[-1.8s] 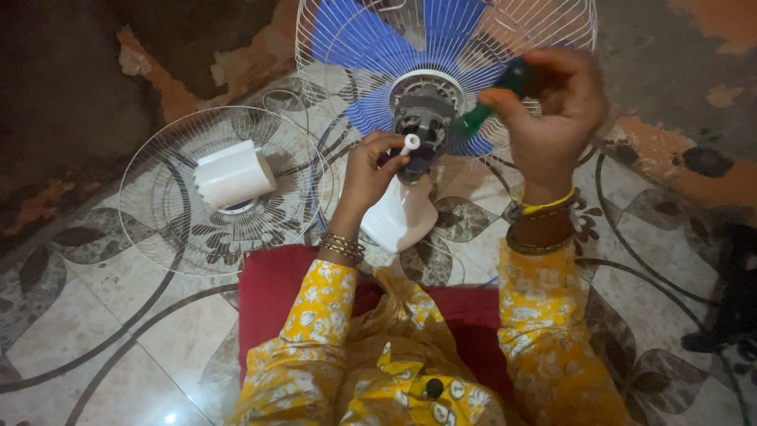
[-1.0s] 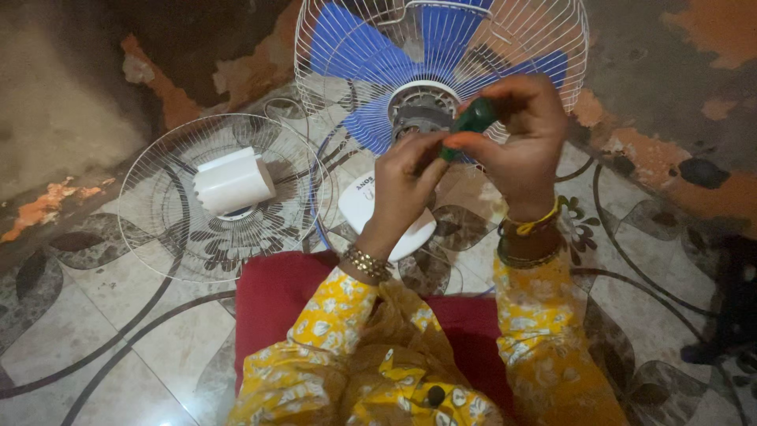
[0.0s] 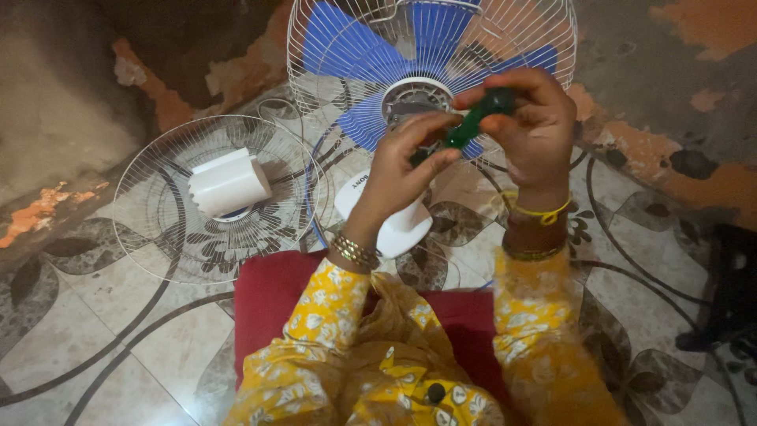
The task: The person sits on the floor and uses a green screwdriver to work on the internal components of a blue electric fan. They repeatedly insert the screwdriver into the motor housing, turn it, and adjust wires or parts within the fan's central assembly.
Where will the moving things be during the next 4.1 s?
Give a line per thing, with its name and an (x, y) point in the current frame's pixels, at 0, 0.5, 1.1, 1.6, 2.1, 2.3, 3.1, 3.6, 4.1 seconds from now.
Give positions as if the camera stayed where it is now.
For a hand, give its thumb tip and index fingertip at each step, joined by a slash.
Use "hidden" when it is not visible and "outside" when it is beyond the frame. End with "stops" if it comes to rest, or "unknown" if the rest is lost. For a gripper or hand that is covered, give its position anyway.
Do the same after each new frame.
green screwdriver: (474, 121) (461, 144) (463, 170) (461, 168) (449, 175) (460, 165) (464, 171) (464, 184) (466, 180)
left hand: (457, 153)/(455, 120) (456, 165)/(444, 141) (454, 182)/(448, 153) (451, 182)/(448, 154) (451, 182)/(442, 160) (450, 181)/(451, 156) (447, 181)/(451, 159) (453, 191)/(444, 166) (459, 196)/(456, 163)
right hand: (484, 121)/(492, 82) (490, 164)/(488, 121) (463, 186)/(477, 139) (453, 183)/(473, 140) (458, 193)/(460, 140) (464, 180)/(468, 135) (483, 184)/(483, 138) (451, 199)/(478, 160) (480, 193)/(491, 164)

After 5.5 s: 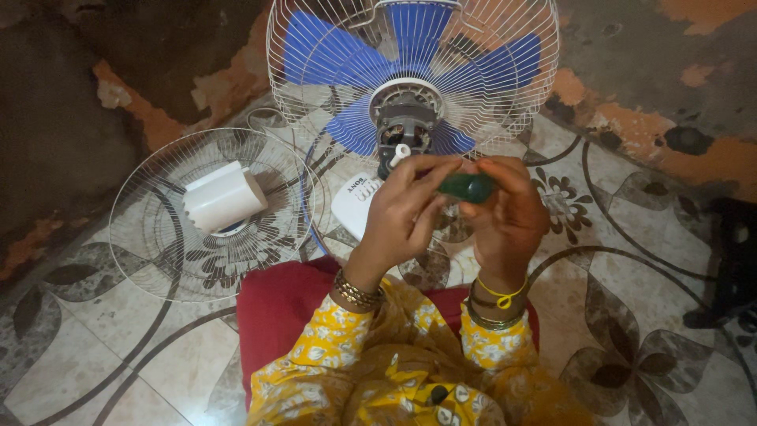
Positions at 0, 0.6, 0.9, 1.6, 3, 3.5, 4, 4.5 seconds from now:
green screwdriver: (459, 186) (458, 188) (453, 195) (460, 202) (468, 202) (463, 190) (456, 189) (463, 195)
left hand: (443, 199)/(454, 162) (442, 194)/(455, 160) (441, 202)/(454, 158) (440, 209)/(457, 167) (446, 208)/(457, 179) (444, 202)/(454, 168) (425, 195)/(440, 168) (435, 204)/(452, 173)
right hand: (460, 204)/(484, 167) (461, 199)/(468, 165) (449, 208)/(467, 174) (444, 219)/(486, 189) (452, 216)/(495, 191) (452, 203)/(490, 169) (451, 203)/(464, 170) (461, 212)/(479, 166)

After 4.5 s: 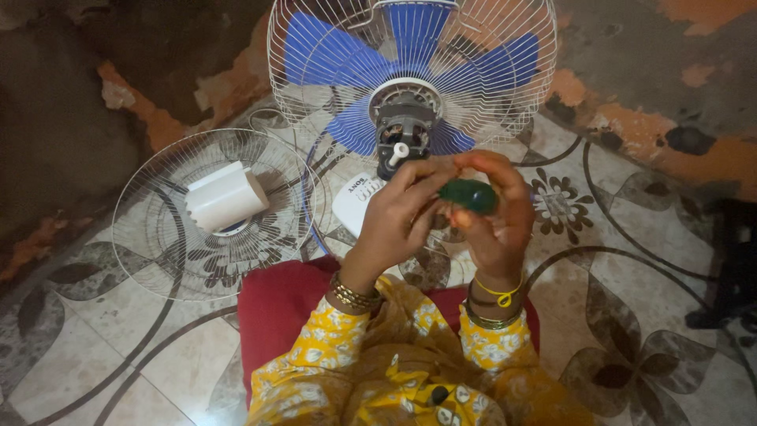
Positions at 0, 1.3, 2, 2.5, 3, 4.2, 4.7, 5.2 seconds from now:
green screwdriver: (461, 194) (464, 199) (461, 195) (455, 202) (458, 179) (459, 205) (449, 193) (471, 171)
left hand: (434, 204)/(451, 172) (440, 207)/(449, 180) (438, 203)/(446, 172) (418, 209)/(435, 186) (412, 195)/(439, 163) (443, 212)/(446, 179) (417, 198)/(432, 152) (398, 173)/(410, 148)
right hand: (459, 212)/(477, 166) (444, 213)/(479, 184) (451, 211)/(485, 182) (437, 216)/(469, 185) (462, 196)/(468, 157) (430, 217)/(467, 165) (446, 208)/(455, 178) (467, 178)/(485, 153)

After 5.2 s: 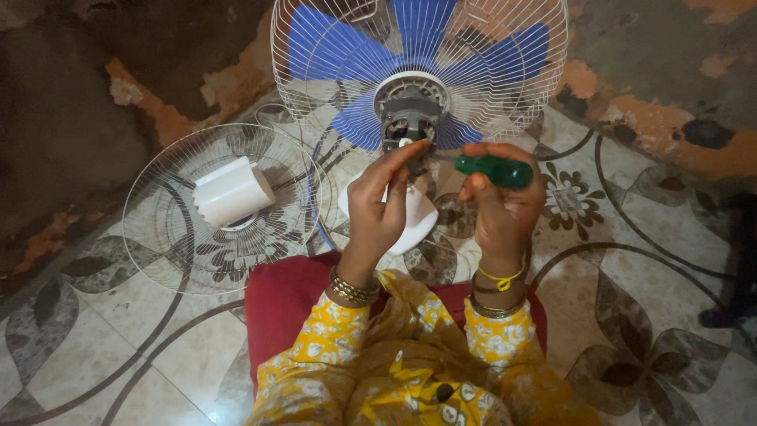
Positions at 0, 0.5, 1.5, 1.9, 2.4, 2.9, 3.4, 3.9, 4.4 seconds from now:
green screwdriver: (479, 167) (490, 173) (491, 182) (489, 181) (491, 186) (492, 183) (476, 179) (459, 170) (463, 173)
left hand: (404, 169)/(417, 143) (388, 167)/(397, 150) (396, 163)/(401, 149) (394, 160)/(397, 146) (394, 164)/(398, 144) (401, 166)/(407, 146) (411, 174)/(413, 149) (434, 184)/(439, 153) (449, 184)/(449, 157)
right hand: (474, 174)/(493, 149) (491, 178)/(513, 157) (486, 185)/(510, 165) (479, 182)/(502, 159) (488, 188)/(513, 166) (490, 184)/(512, 163) (455, 173)/(495, 161) (464, 178)/(475, 143) (447, 179)/(485, 160)

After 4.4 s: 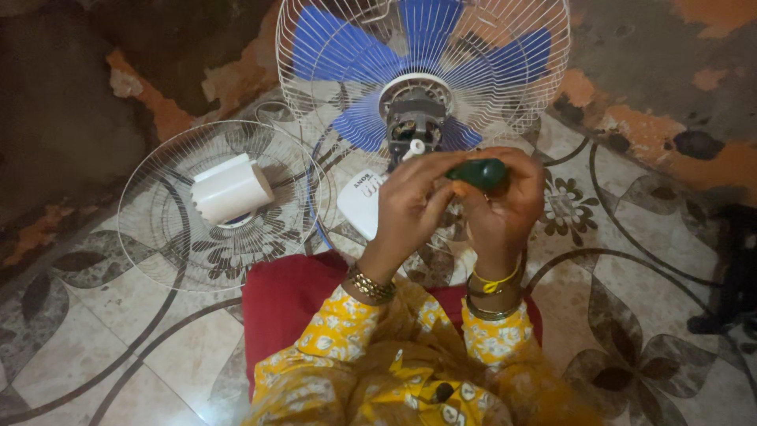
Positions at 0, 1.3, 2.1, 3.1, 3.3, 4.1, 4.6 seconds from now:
green screwdriver: (471, 173) (484, 179) (517, 175) (513, 182) (515, 180) (497, 178) (507, 186)
left hand: (456, 184)/(458, 156) (465, 190)/(474, 157) (386, 156)/(393, 142) (411, 161)/(419, 138) (408, 160)/(415, 135) (411, 161)/(418, 138) (408, 161)/(413, 143)
right hand: (455, 179)/(493, 160) (483, 196)/(500, 151) (529, 187)/(557, 179) (528, 194)/(557, 182) (524, 191)/(562, 176) (491, 184)/(533, 165) (523, 208)/(541, 181)

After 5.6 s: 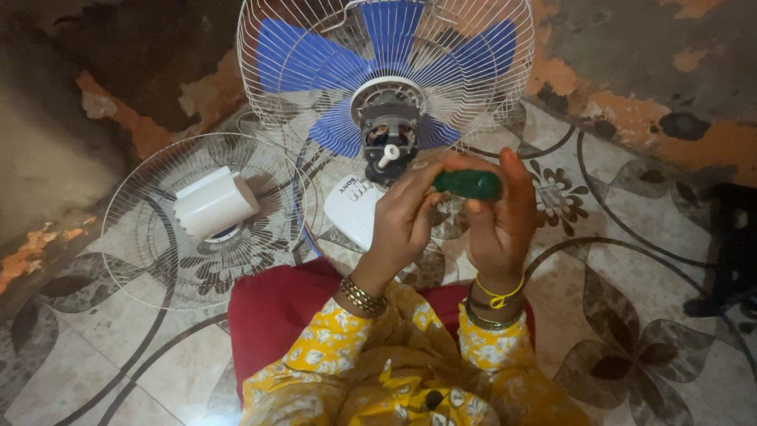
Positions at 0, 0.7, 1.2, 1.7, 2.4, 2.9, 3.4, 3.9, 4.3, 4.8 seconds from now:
green screwdriver: (459, 183) (462, 204) (464, 210) (460, 201) (427, 193) (391, 183) (434, 201) (470, 181) (463, 183) (472, 179)
gray fan gearbox with white knob: (390, 162) (390, 162) (390, 162) (390, 162) (379, 164) (379, 158) (378, 162) (378, 164) (381, 164) (375, 156)
left hand: (437, 193)/(442, 161) (446, 207)/(451, 175) (447, 213)/(445, 188) (438, 201)/(446, 178) (421, 199)/(425, 173) (394, 181)/(393, 158) (414, 201)/(428, 171) (357, 176)/(337, 140) (380, 171)/(359, 152) (375, 163)/(357, 141)
right hand: (469, 199)/(503, 154) (477, 226)/(472, 185) (451, 229)/(478, 212) (487, 237)/(466, 194) (515, 209)/(497, 172) (462, 181)/(460, 154) (435, 212)/(434, 174) (475, 196)/(496, 173) (471, 194)/(489, 167) (484, 190)/(505, 165)

